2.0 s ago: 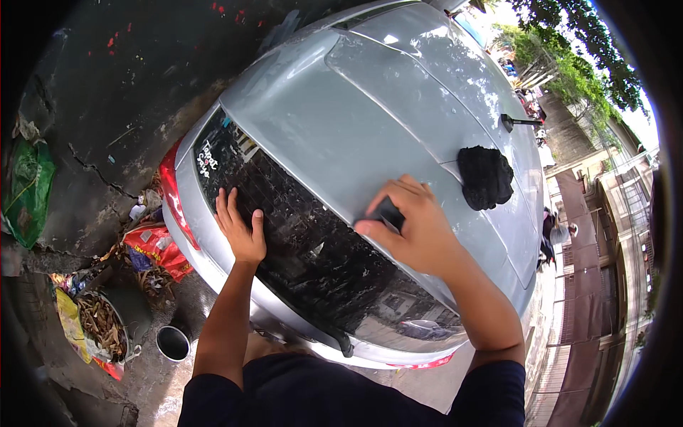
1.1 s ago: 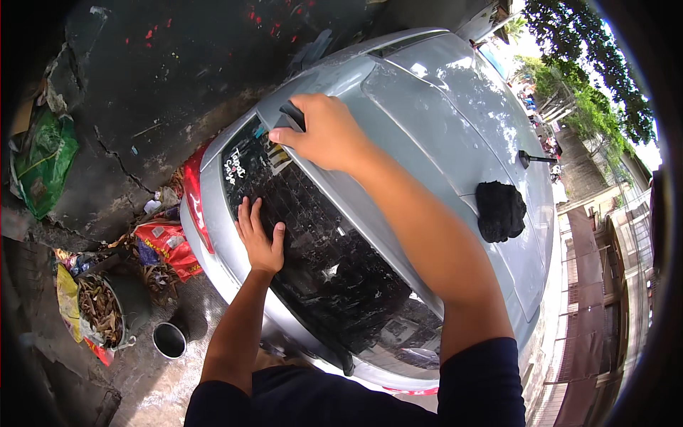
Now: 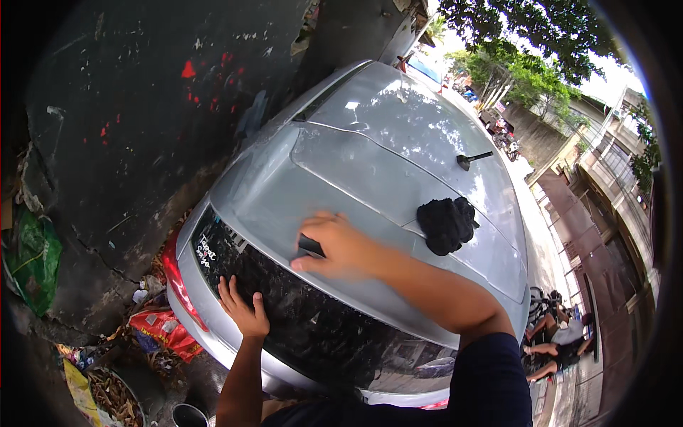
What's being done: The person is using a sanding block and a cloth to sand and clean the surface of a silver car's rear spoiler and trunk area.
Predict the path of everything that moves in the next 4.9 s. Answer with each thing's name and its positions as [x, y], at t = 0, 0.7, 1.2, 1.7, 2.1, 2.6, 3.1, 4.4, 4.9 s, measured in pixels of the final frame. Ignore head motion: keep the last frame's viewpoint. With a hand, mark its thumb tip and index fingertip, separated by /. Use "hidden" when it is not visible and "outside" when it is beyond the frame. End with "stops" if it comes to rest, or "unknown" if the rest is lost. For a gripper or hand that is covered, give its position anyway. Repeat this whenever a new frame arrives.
dark gray sanding block: [311, 246] [316, 228] [263, 192] [269, 185] [254, 206] [290, 168] [301, 156] [361, 261] [275, 195]
right hand: [294, 268]/[303, 248] [296, 246]/[309, 229] [258, 205]/[272, 191] [260, 195]/[272, 182] [253, 206]/[265, 190] [272, 189]/[287, 179] [279, 182]/[297, 178] [337, 277]/[354, 263] [265, 223]/[284, 202]

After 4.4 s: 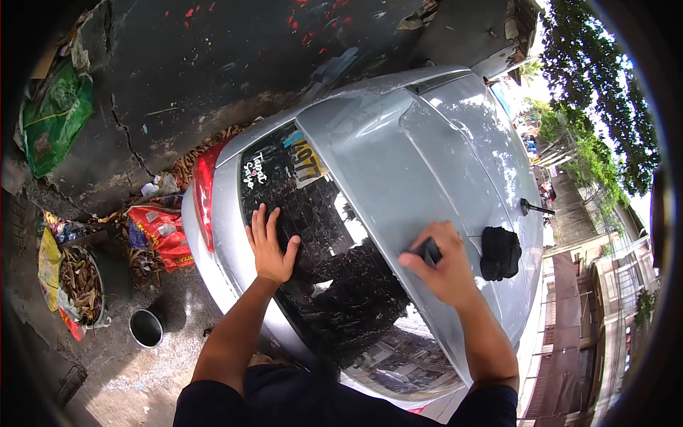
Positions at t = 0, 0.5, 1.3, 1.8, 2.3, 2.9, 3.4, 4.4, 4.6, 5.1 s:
dark gray sanding block: [428, 252] [376, 148] [402, 140] [421, 131] [421, 135] [441, 154] [411, 185] [395, 143] [424, 222] [426, 209]
right hand: [400, 257]/[418, 250] [354, 170]/[379, 160] [377, 144]/[395, 152] [391, 136]/[406, 145] [394, 145]/[409, 155] [406, 158]/[422, 170] [401, 175]/[418, 179] [399, 190]/[394, 155] [425, 251]/[423, 210] [431, 238]/[428, 194]

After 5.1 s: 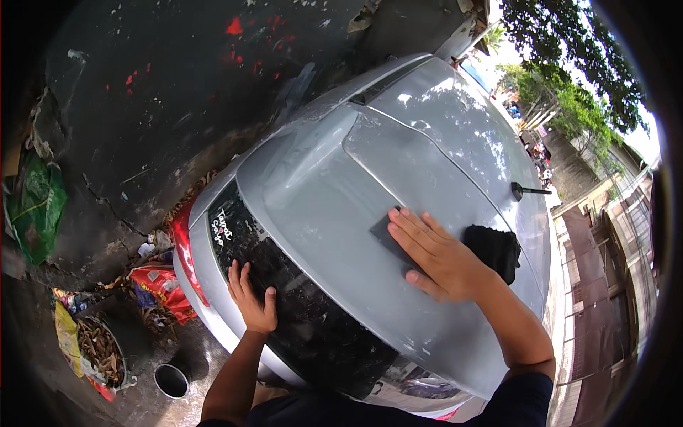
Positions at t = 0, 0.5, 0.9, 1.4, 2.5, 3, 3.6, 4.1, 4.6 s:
dark gray sanding block: [391, 234] [360, 189] [342, 167] [339, 210] [470, 408] [469, 417] [400, 285] [423, 277] [406, 244]
black cloth: [494, 251] [494, 251] [494, 251] [494, 251] [484, 249] [515, 232] stops
left hand: [275, 284]/[248, 260] [278, 285]/[253, 260] [279, 284]/[254, 259] [274, 285]/[249, 261] [461, 258]/[470, 208] [484, 226]/[498, 192] [291, 294]/[265, 272] [290, 301]/[263, 278] [285, 302]/[256, 279]
right hand: [403, 265]/[390, 218] [374, 224]/[362, 180] [361, 208]/[351, 165] [357, 241]/[343, 195] outside/[480, 383] outside/[482, 388] [407, 323]/[402, 278] [435, 309]/[418, 270] [419, 282]/[402, 240]

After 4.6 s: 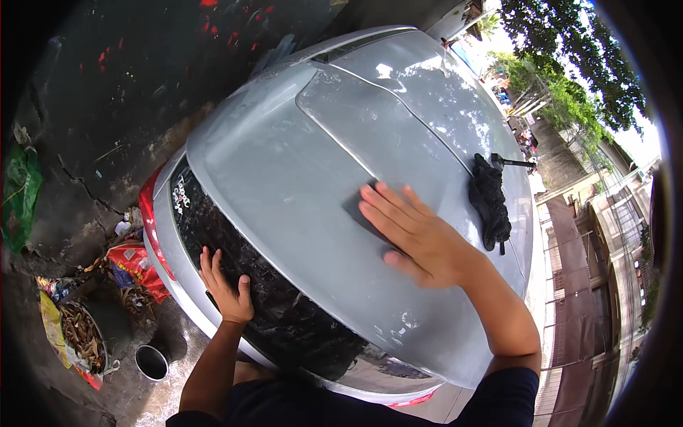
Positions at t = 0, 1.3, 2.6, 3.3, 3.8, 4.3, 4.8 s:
dark gray sanding block: [367, 209] [304, 182] [277, 169] [300, 152] [253, 174] [256, 157] [306, 136]
left hand: [246, 274]/[217, 249] [255, 274]/[226, 250] [260, 268]/[232, 243] stops
right hand: [382, 252]/[362, 204] [321, 234]/[303, 183] [302, 227]/[284, 178] [308, 181]/[305, 137] [256, 192]/[267, 145] [257, 183]/[275, 140] [294, 182]/[305, 136]

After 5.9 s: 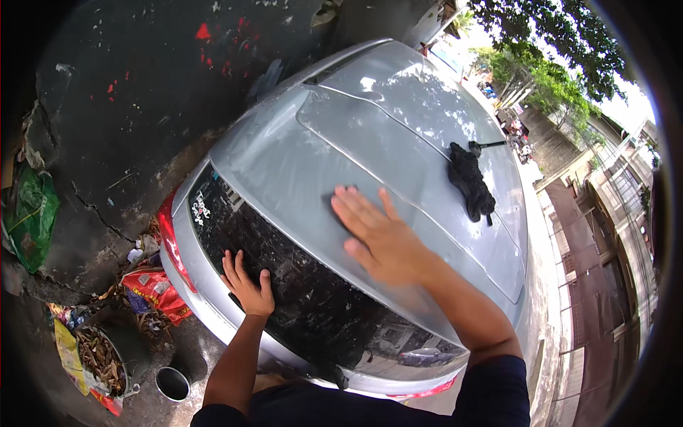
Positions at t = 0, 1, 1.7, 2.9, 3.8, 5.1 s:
dark gray sanding block: [339, 207] [376, 248] [457, 376] [371, 343] stops
black cloth: [470, 181] [470, 181] [470, 181] [439, 256] [306, 173] [271, 101]
left hand: [264, 269]/[237, 250] [248, 257]/[225, 239] [325, 172]/[291, 126] [439, 269]/[435, 245] [322, 192]/[315, 166] [284, 110]/[273, 99]
right hand: [343, 252]/[333, 209] [380, 291]/[375, 252] [470, 390]/[465, 357] [378, 347]/[365, 331] stops

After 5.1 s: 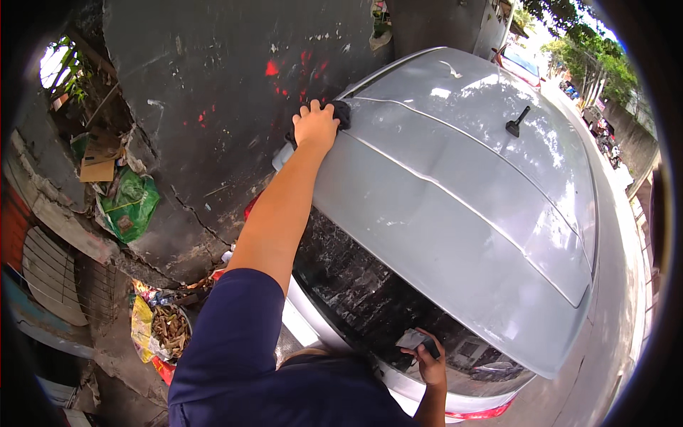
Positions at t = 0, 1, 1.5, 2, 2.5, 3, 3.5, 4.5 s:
dark gray sanding block: [417, 343] [406, 365] [384, 347] [388, 385] [401, 381] [417, 373] [418, 376] [406, 363]
black cloth: [329, 117] [482, 157] stops
left hand: [338, 122]/[328, 115] [405, 306]/[427, 258] [396, 296]/[396, 239] [464, 377]/[502, 348] [302, 206]/[300, 181] [457, 355]/[480, 295] [512, 367]/[537, 338] [452, 250]/[434, 199]
right hand: [420, 344]/[417, 329] [418, 361]/[407, 352] [389, 346]/[387, 330] [382, 381]/[383, 372] [398, 380]/[402, 374] [421, 368]/[417, 366] [423, 372]/[422, 369] [412, 362]/[407, 356]

